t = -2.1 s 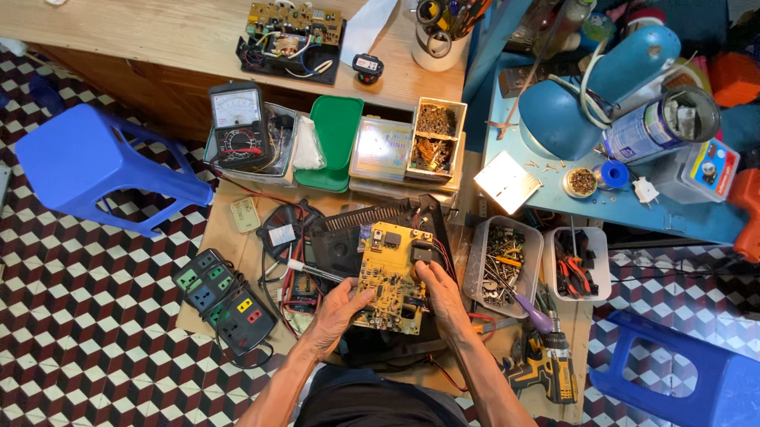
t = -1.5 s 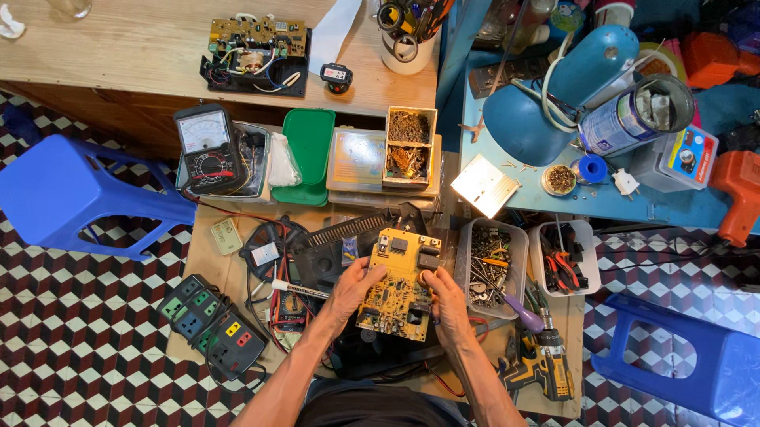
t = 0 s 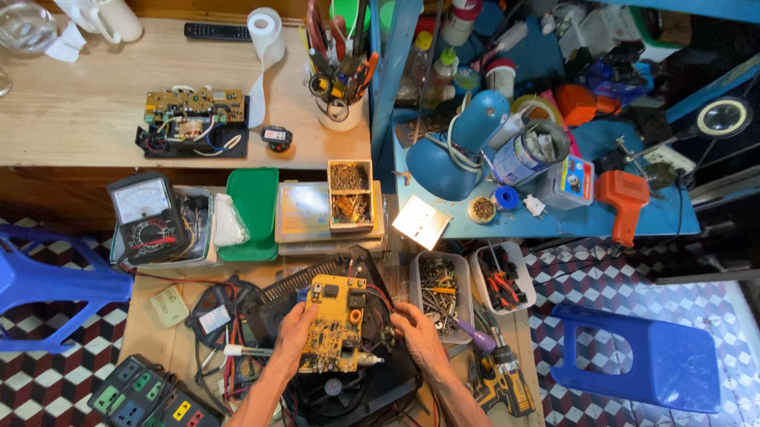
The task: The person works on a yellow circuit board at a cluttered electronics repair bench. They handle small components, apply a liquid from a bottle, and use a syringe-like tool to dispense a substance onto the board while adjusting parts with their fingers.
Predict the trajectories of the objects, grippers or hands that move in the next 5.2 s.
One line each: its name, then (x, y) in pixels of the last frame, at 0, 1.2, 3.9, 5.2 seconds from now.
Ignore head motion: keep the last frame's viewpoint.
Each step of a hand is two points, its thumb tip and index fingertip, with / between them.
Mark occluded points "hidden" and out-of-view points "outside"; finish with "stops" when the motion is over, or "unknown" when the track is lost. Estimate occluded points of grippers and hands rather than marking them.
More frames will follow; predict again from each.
small white jar with tan lid: (467, 81) (467, 81) (464, 96) outside
left hand: (314, 308)/(321, 307) (395, 180)/(389, 172) (322, 296)/(300, 280) outside/(365, 420)
right hand: (395, 315)/(395, 306) (588, 170)/(564, 166) (461, 99)/(470, 86) outside/(380, 420)

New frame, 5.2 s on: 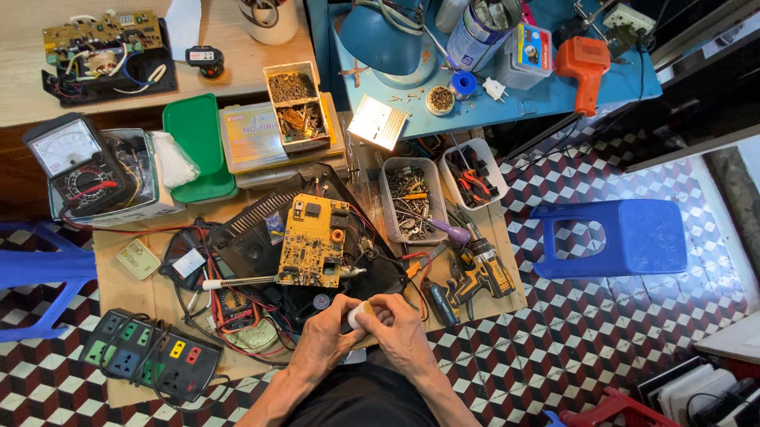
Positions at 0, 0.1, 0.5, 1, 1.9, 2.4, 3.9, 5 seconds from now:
small white jar with tan lid: (360, 316) (356, 318) (354, 330) (374, 282) (404, 178) (400, 178) (383, 309) (426, 263)
left hand: (364, 331)/(354, 307) (364, 331)/(355, 307) (364, 340)/(366, 318) (378, 296)/(380, 264) (405, 206)/(403, 177) (397, 206)/(397, 179) (392, 323)/(381, 284) (424, 279)/(420, 236)
right hand: (358, 317)/(367, 304) (356, 322)/(366, 308) (362, 344)/(358, 310) (380, 296)/(373, 261) (409, 188)/(412, 176) (399, 203)/(398, 178) (384, 316)/(387, 292) (425, 269)/(438, 267)

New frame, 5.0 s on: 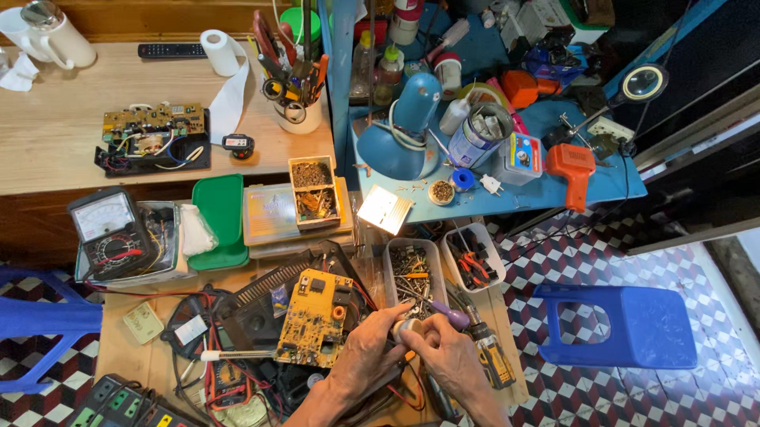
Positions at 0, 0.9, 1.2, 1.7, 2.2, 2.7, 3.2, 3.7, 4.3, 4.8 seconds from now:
small white jar with tan lid: (407, 331) (495, 195) (484, 203) stops
finned aluminium heat sink: (385, 209) (376, 212) (372, 220) (368, 229) (366, 232) (365, 239) (379, 212) (378, 207) stops
tiny metal screw: hidden hidden hidden hidden hidden hidden (423, 189) (427, 188) (421, 211) (415, 217)
left hand: (405, 347)/(403, 305) (403, 230)/(359, 192) (397, 232)/(356, 196) (388, 241)/(351, 191) (381, 250)/(346, 199) (374, 257)/(340, 206) (383, 220)/(356, 183) (391, 207)/(373, 194) (419, 216)/(417, 209) (405, 224)/(405, 222)
right hand: (407, 337)/(421, 336) (489, 195)/(502, 189) (476, 203)/(489, 194) (492, 203)/(509, 193) (413, 223)/(413, 220) (382, 187)/(385, 190) (431, 193)/(426, 190) (434, 196)/(428, 187) (429, 212)/(425, 202) (436, 211)/(428, 207)

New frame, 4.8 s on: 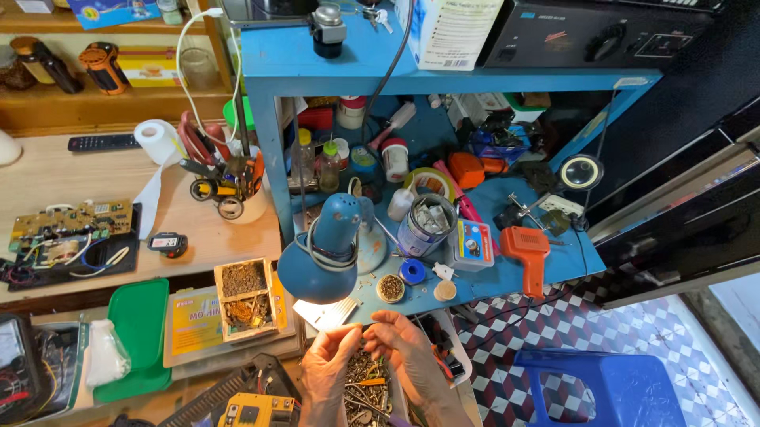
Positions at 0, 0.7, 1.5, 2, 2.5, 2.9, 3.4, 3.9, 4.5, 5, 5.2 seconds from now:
clear squeeze bottle with green cap: (328, 168) (328, 168) (329, 155) (418, 218) (362, 359) (363, 366) (365, 368) (370, 368) stops
tiny metal screw: (362, 327) (328, 342) (312, 345) (300, 347) (303, 333) (313, 339) (316, 341) (324, 344) (329, 347) stops
left hand: (353, 333)/(354, 328) (318, 353)/(318, 344) unknown
right hand: (383, 326)/(376, 316) (372, 177)/(370, 170) (325, 163)/(335, 153) (418, 229)/(428, 201) (352, 383)/(368, 342) (352, 392)/(368, 356) (357, 393)/(371, 366) (362, 393)/(387, 380) stops

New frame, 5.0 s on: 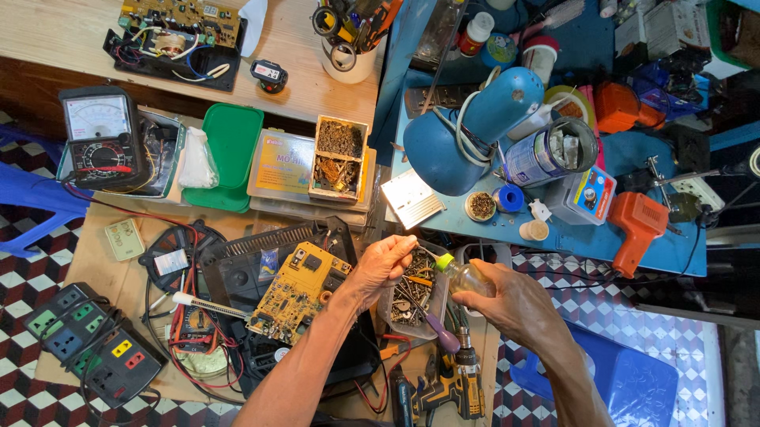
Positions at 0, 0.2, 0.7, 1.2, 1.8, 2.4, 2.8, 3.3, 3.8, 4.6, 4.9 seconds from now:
clear squeeze bottle with green cap: (467, 278) (467, 278) (468, 278) (472, 280) (472, 281) (659, 63) (511, 12) (468, 34) (464, 36) (462, 60) (462, 60)
left hand: (410, 239)/(416, 249) (410, 240)/(417, 248) (411, 238)/(417, 248) (413, 237)/(418, 248) (414, 236)/(419, 248) (360, 240)/(374, 249) (344, 223)/(357, 228) (350, 222)/(364, 221) (347, 219)/(362, 220) (387, 253)/(398, 259) (387, 259)/(399, 269)
right hand: (454, 296)/(474, 295) (455, 296)/(476, 294) (456, 295)/(476, 292) (455, 297)/(474, 287) (459, 299)/(475, 274) (604, 83)/(647, 52) (497, 41)/(517, 24) (459, 56)/(473, 40) (455, 62)/(460, 41) (429, 271)/(425, 262) (422, 285)/(419, 274)

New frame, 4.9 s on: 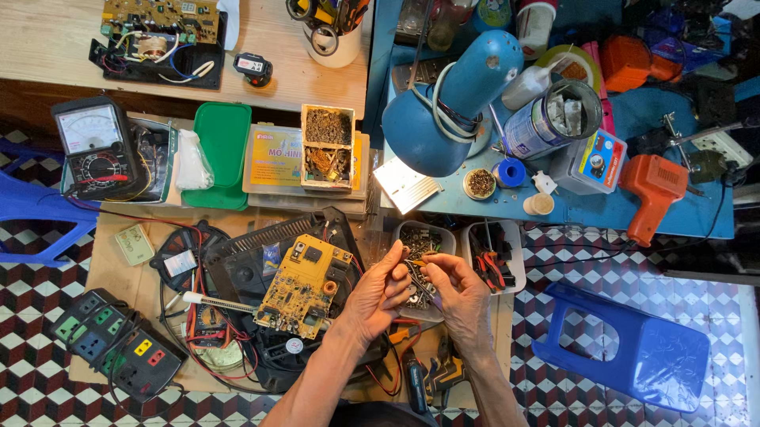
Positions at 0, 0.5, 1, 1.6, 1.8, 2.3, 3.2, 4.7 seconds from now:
left hand: (393, 245)/(406, 254) (397, 250)/(411, 261) (410, 250)/(416, 261) (401, 254)/(409, 260) (389, 257)/(397, 266) (387, 258)/(398, 268) (406, 251)/(415, 261) (394, 260)/(410, 262)
right hand: (432, 268)/(428, 258) (432, 277)/(429, 266) (448, 287)/(440, 279) (437, 293)/(431, 285) (446, 295)/(438, 288) (424, 290)/(419, 281) (443, 286)/(436, 276) (501, 217)/(503, 212)

